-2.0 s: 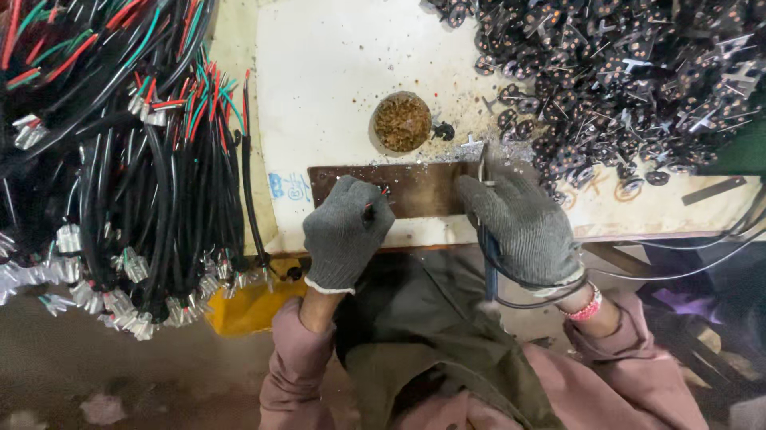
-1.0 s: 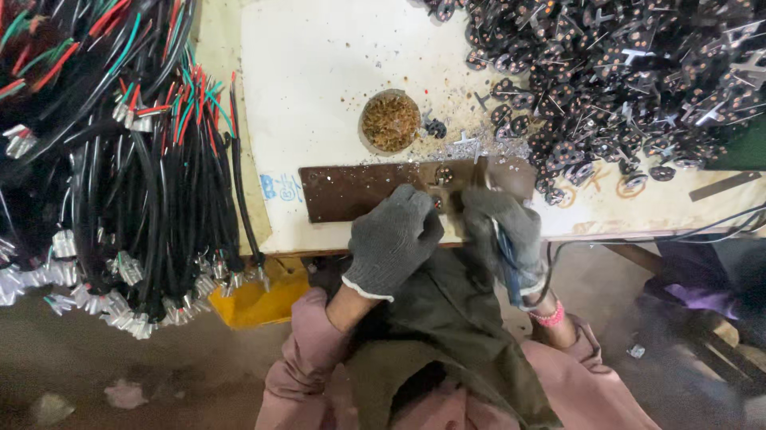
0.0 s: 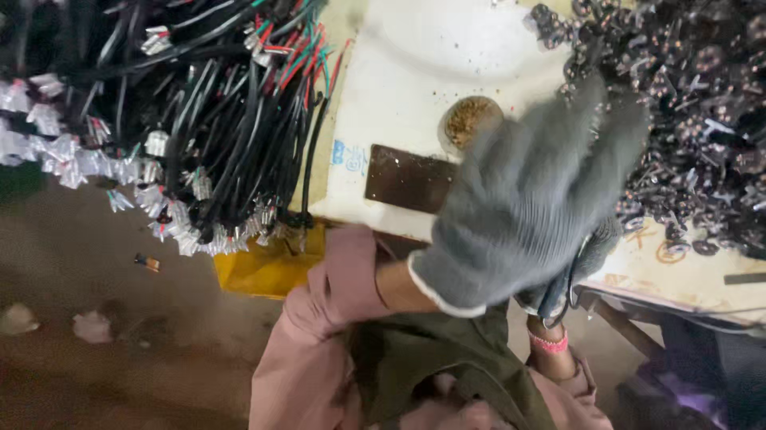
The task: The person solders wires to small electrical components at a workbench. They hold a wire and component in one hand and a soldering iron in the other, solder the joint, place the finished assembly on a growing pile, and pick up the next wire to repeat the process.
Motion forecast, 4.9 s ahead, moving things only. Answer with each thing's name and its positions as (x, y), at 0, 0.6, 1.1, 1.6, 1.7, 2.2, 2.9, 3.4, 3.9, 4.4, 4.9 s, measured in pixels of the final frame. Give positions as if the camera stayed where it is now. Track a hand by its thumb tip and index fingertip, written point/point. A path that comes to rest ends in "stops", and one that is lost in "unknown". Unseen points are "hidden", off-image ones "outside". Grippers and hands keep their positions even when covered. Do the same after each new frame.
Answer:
blue-handled soldering iron: (560, 281) (559, 250) (534, 266) (525, 294) (533, 287) (516, 286) (535, 270) (520, 273) (529, 259) (536, 252) (511, 292)
black cable with red and green wires: (312, 141) (345, 146) (438, 247) (442, 251) (442, 255) (431, 261) (435, 252) (434, 244) (421, 199) (424, 230) (429, 230)
small round black component: (505, 194) (505, 194) (505, 194) (505, 194) (505, 194) (505, 194) (505, 194) (505, 194) (498, 203) (481, 211) (481, 211)
left hand: (567, 234)/(593, 192) (350, 142)/(346, 130) (434, 265)/(447, 237) (451, 256)/(456, 239) (455, 260)/(457, 245) (444, 265)/(450, 252) (452, 258)/(454, 246) (456, 229)/(450, 218) (455, 179)/(446, 165) (459, 218)/(453, 211) (467, 223)/(463, 214)
right hand: (546, 214)/(569, 209) (536, 212)/(555, 203) (479, 247)/(507, 228) (474, 249)/(494, 240) (475, 252)/(495, 236) (487, 267)/(488, 252) (484, 264)/(512, 235) (491, 240)/(516, 230) (493, 228)/(525, 214) (493, 245)/(515, 225) (493, 274)/(499, 261)

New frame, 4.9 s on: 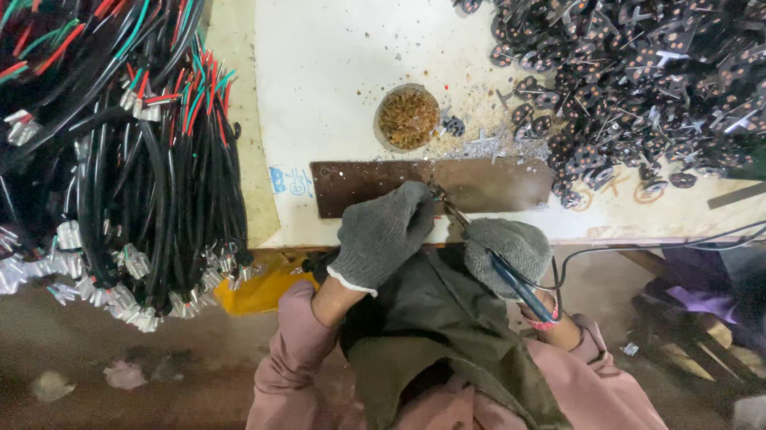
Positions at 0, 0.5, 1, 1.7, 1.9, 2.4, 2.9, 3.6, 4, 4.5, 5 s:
blue-handled soldering iron: (496, 259) (487, 267) (489, 263) (484, 267) (485, 266) (488, 267) (542, 248) (549, 270) (487, 221) (466, 236) (498, 245)
right hand: (474, 245)/(477, 232) (463, 260)/(466, 241) (460, 250)/(465, 237) (464, 253)/(464, 236) (464, 252)/(465, 237) (463, 251)/(466, 236) (535, 238)/(528, 220) (520, 231)/(505, 230) (451, 200)/(467, 179) (453, 235)/(442, 222) (453, 228)/(475, 202)

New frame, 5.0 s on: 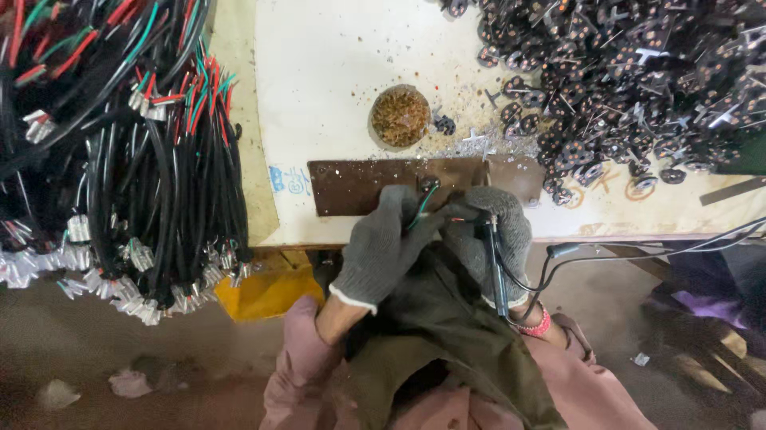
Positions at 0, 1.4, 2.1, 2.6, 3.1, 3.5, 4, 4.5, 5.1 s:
blue-handled soldering iron: (494, 245) (498, 240) (510, 234) (490, 240) (474, 234) (471, 234) (470, 236) (470, 228) (484, 262)
black cable with red and green wires: (395, 236) (384, 241) (337, 174) (376, 236) (390, 230) (387, 232) (390, 238) (384, 231) (383, 231)
small round black component: (427, 186) (404, 197) (322, 103) (400, 192) (428, 200) (423, 199) stops
left hand: (430, 217)/(412, 203) (413, 230)/(414, 223) (362, 145)/(358, 145) (406, 224)/(403, 216) (418, 212)/(415, 200) (412, 215)/(411, 201) (419, 224)/(419, 209) (413, 207)/(407, 202) (419, 212)/(409, 207)
right hand: (450, 229)/(471, 203) (454, 237)/(474, 214) (468, 209)/(494, 194) (451, 219)/(462, 201) (444, 218)/(448, 196) (436, 209)/(448, 196) (446, 216)/(443, 196) (431, 209)/(437, 189) (451, 254)/(459, 227)

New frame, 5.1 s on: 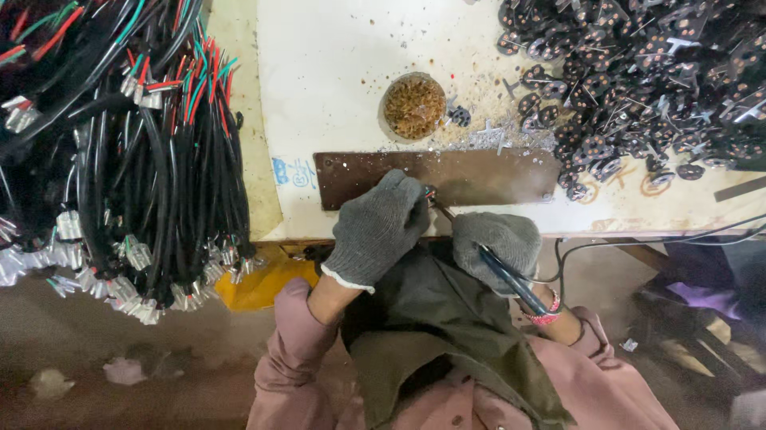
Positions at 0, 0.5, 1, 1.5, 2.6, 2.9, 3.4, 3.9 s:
blue-handled soldering iron: (491, 257) (488, 258) (486, 255) (490, 258) (510, 242) (556, 288) (484, 256) (515, 240)
black cable with red and green wires: (388, 225) (389, 226) (387, 222) (388, 228) (388, 222) (368, 225) (386, 221) (388, 221)
small round black component: (429, 193) (429, 194) (430, 189) (431, 194) (431, 189) (404, 190) (427, 189) (427, 188)
left hand: (425, 205)/(415, 200) (427, 207)/(425, 196) (424, 204)/(419, 197) (426, 213)/(421, 205) (424, 203)/(423, 197) (404, 192)/(401, 195) (423, 202)/(416, 194) (422, 200)/(418, 195)
right hand: (456, 248)/(465, 221) (455, 245)/(464, 221) (457, 242)/(464, 220) (459, 246)/(465, 226) (488, 229)/(490, 210) (530, 230)/(519, 214) (456, 234)/(459, 214) (482, 236)/(484, 213)

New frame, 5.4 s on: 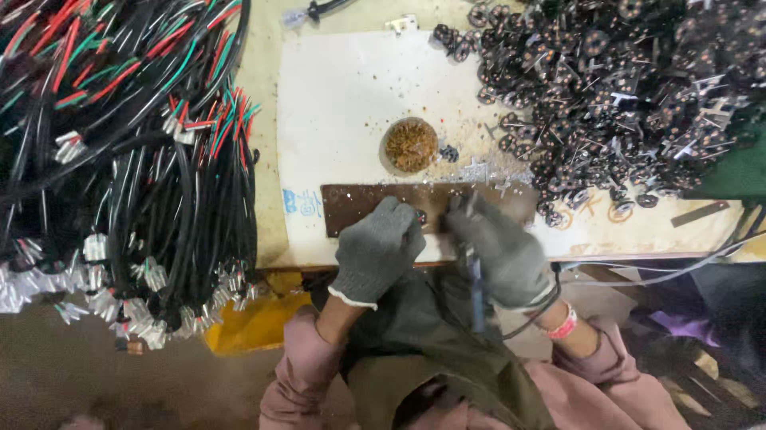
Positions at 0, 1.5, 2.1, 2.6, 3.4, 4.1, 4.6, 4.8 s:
blue-handled soldering iron: (473, 263) hidden (508, 236) (500, 287) (488, 269) (485, 269) (478, 275) (489, 271)
black cable with red and green wires: hidden hidden (207, 210) (396, 280) (395, 274) (384, 271) (387, 273) (393, 276)
left hand: (414, 219)/(412, 221) (516, 242)/(523, 197) (246, 261)/(222, 231) (413, 286)/(416, 268) (414, 271)/(413, 260) (409, 261)/(408, 251) (414, 263)/(417, 255) (415, 273)/(413, 262)
right hand: (465, 230)/(458, 206) (490, 222)/(515, 200) (486, 221)/(486, 208) (454, 249)/(461, 224) (441, 264)/(462, 234) (431, 262)/(459, 229) (427, 271)/(448, 247) (439, 269)/(460, 238)

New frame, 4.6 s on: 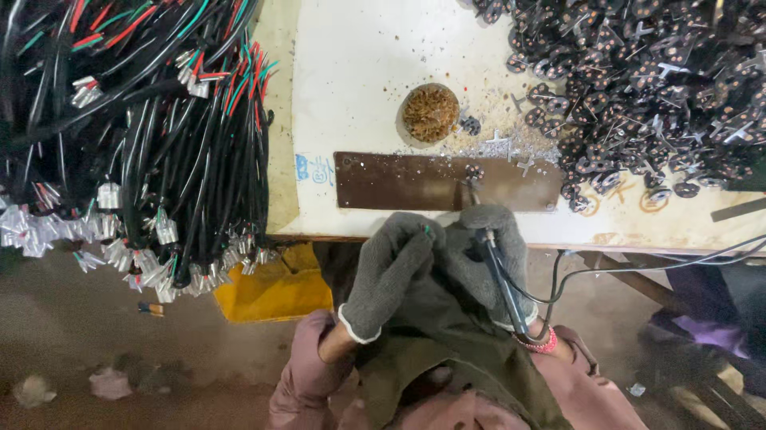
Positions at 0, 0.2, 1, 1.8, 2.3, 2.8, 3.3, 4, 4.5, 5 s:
blue-handled soldering iron: (496, 260) (508, 256) (518, 256) (489, 232) (505, 282) (499, 267) (493, 271) (496, 270) (495, 263) (495, 264)
black cable with red and green wires: (401, 251) (407, 255) (415, 246) (387, 220) (399, 227) stops
small round black component: (473, 173) (473, 173) (473, 173) (450, 196) (443, 193) stops
left hand: (430, 241)/(433, 234) (431, 253)/(429, 242) (443, 230)/(438, 224) (413, 202)/(407, 198) (434, 209)/(428, 202) (437, 212)/(427, 204) (439, 225)/(437, 206) stops
right hand: (443, 253)/(466, 229) (456, 251)/(480, 219) (474, 227)/(510, 218) (451, 213)/(463, 196) (478, 251)/(481, 236) (470, 256)/(474, 243) (470, 258)/(475, 245) (471, 254)/(476, 239) (470, 252)/(477, 236) (475, 244)/(479, 224)

